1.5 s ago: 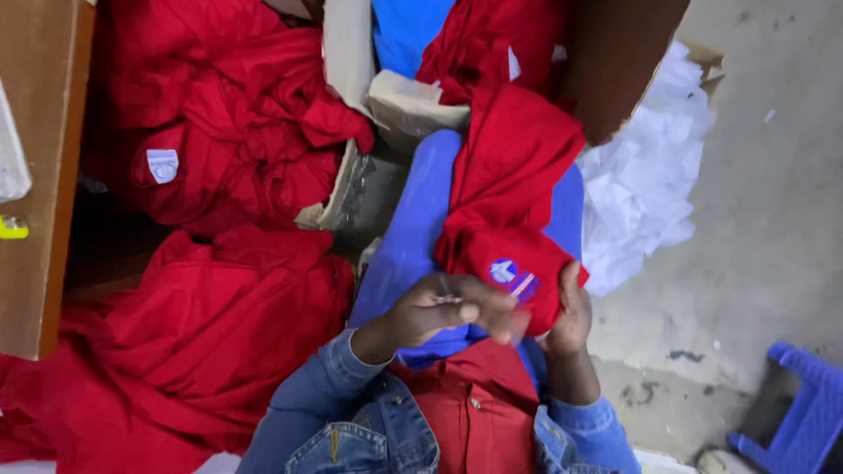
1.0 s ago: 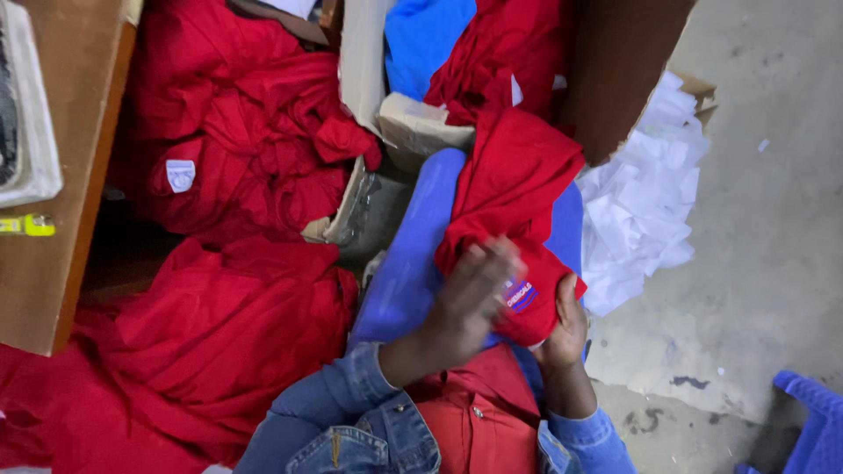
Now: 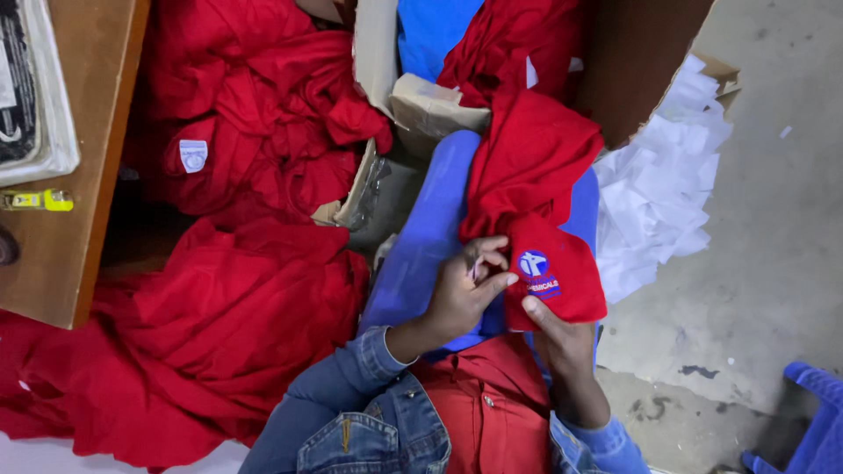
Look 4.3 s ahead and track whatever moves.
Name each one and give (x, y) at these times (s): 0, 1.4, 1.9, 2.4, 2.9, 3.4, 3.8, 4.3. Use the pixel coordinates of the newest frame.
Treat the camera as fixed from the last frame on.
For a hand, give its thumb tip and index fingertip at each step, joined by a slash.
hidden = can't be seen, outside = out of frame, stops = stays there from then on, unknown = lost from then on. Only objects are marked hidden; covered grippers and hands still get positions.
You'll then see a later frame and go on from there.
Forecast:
red shirt with embroidered logo: (527, 198) (525, 207) (525, 215) stops
small metal thread snips: (476, 269) (525, 320) (518, 332) stops
left hand: (516, 277)/(505, 241) (520, 326)/(536, 304) (520, 342)/(533, 310) (516, 341)/(531, 312) (518, 344)/(534, 315) stops
right hand: (525, 304)/(555, 261) (565, 312)/(560, 275) (530, 319)/(545, 298) (529, 323)/(540, 307) (533, 324)/(566, 301) (529, 319)/(562, 294) stops

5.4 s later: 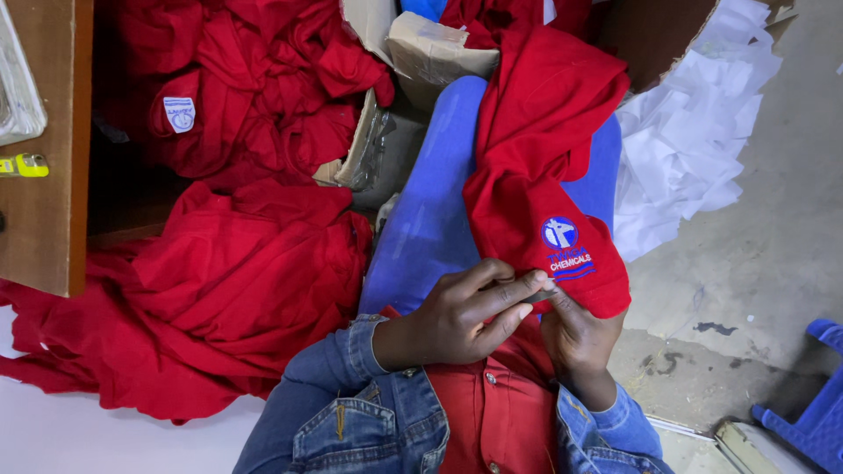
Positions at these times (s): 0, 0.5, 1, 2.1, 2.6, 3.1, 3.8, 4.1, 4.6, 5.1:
red shirt with embroidered logo: (537, 169) (536, 169) (534, 168) (535, 166) (535, 150) (537, 180) (452, 138) (444, 139) (445, 112) (497, 96)
small metal thread snips: (532, 296) (529, 296) (526, 298) (525, 292) (494, 353) (526, 139) (505, 122) (495, 117) (472, 96) (488, 107)
left hand: (527, 304)/(547, 275) (528, 304)/(547, 275) (529, 296)/(547, 277) (525, 291)/(542, 270) (499, 361)/(554, 348) (532, 140)/(532, 142) (515, 131)/(527, 137) (511, 119)/(516, 128) (489, 94)/(498, 102) (505, 120)/(509, 93)
right hand: (548, 283)/(584, 255) (548, 288)/(583, 259) (543, 282)/(579, 253) (545, 281)/(583, 250) (536, 286)/(528, 268) (599, 257)/(594, 242) (592, 99)/(603, 89) (499, 15)/(501, 15) outside (458, 245)/(457, 245)

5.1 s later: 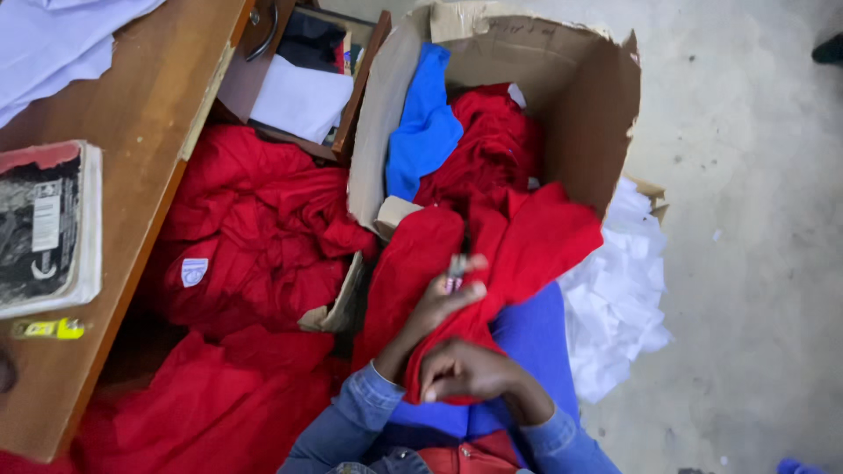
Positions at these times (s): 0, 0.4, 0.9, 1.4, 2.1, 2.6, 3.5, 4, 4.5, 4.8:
red shirt with embroidered logo: (461, 270) (439, 299) (427, 332) (429, 330) (434, 332) (441, 328) (440, 334) stops
small metal thread snips: (454, 275) (446, 305) (433, 351) (338, 273) (391, 347) (447, 424) (457, 436) stops
left hand: (469, 286)/(470, 265) outside (447, 359)/(453, 355) (364, 267)/(354, 265) (438, 419)/(439, 387) (472, 438)/(475, 394) (461, 450)/(459, 422) stops
right hand: (437, 394)/(435, 394) (532, 342)/(487, 315) (508, 364)/(499, 353) (518, 349)/(520, 328) (489, 376)/(493, 390) (486, 384)/(493, 371) (474, 429)/(483, 404) (474, 432)/(486, 409) (470, 434)/(479, 410) (471, 434)/(479, 405)

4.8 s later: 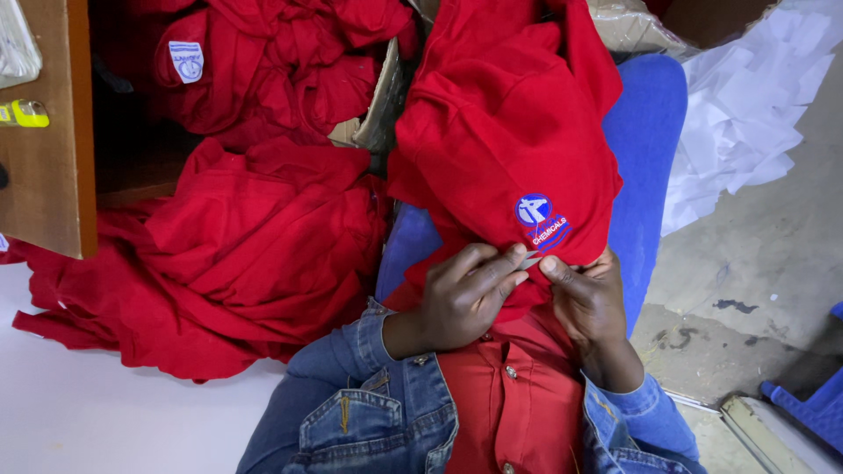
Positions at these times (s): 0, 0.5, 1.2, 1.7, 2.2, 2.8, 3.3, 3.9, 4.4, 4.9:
small metal thread snips: (524, 259) (522, 256) (521, 256) (522, 255) (521, 255) (520, 255) (523, 252) stops
left hand: (525, 272)/(529, 250) (523, 266)/(527, 245) (520, 266)/(528, 240) (520, 264)/(527, 246) (516, 267)/(523, 244) (520, 266)/(529, 240) (519, 262)/(529, 245) (524, 255)/(530, 227) (521, 256)/(528, 233) (515, 258)/(522, 243)

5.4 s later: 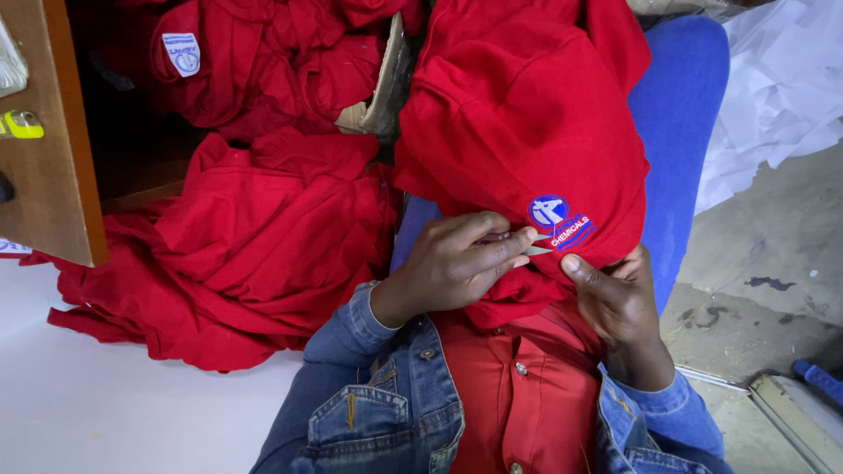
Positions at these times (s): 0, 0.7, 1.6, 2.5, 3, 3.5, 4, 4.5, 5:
small metal thread snips: (532, 245) (527, 245) (526, 236) (528, 232) (533, 232) (534, 231) (532, 232) (534, 238) (562, 243)
left hand: (523, 256)/(531, 241) (517, 249)/(526, 245) (517, 250)/(526, 232) (519, 241)/(526, 225) (529, 241)/(538, 224) (532, 240)/(542, 225) (532, 239)/(540, 230) (533, 253)/(541, 219) (565, 257)/(571, 226)
right hand: (559, 257)/(570, 223) (551, 261)/(560, 220) (553, 256)/(563, 212) (551, 257)/(562, 222) (552, 255)/(565, 214) (559, 253)/(573, 212) (557, 254)/(573, 203) (578, 235)/(584, 202) (609, 226)/(584, 222)

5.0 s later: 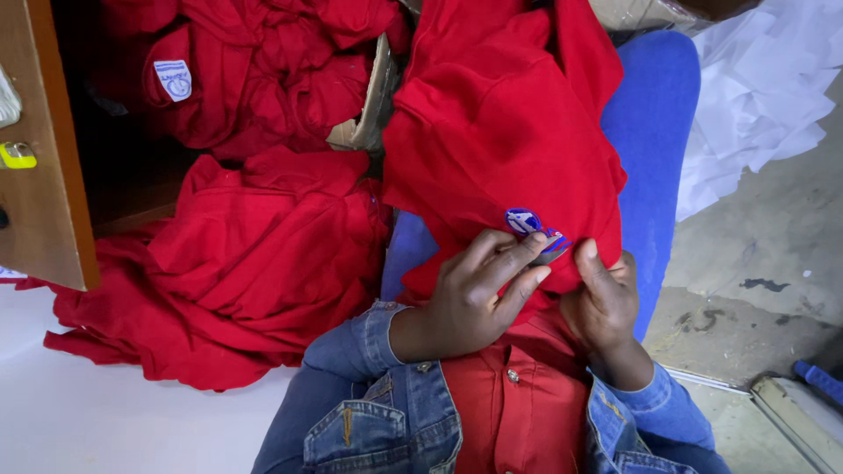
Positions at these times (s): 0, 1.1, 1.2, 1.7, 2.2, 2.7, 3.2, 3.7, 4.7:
left hand: (545, 269)/(550, 239) (549, 268)/(554, 237) (549, 269)/(554, 238) (552, 271)/(561, 242) (553, 269)/(555, 239) (553, 275)/(556, 241) (548, 265)/(565, 245) (555, 265)/(561, 237) (549, 265)/(554, 238)
right hand: (588, 237)/(563, 234) (582, 227)/(575, 219) (582, 229)/(576, 220) (583, 230)/(575, 225) (585, 237)/(581, 236) (588, 232)/(583, 232) (590, 237)/(583, 232) (594, 232)/(583, 227) (598, 221)/(583, 219)

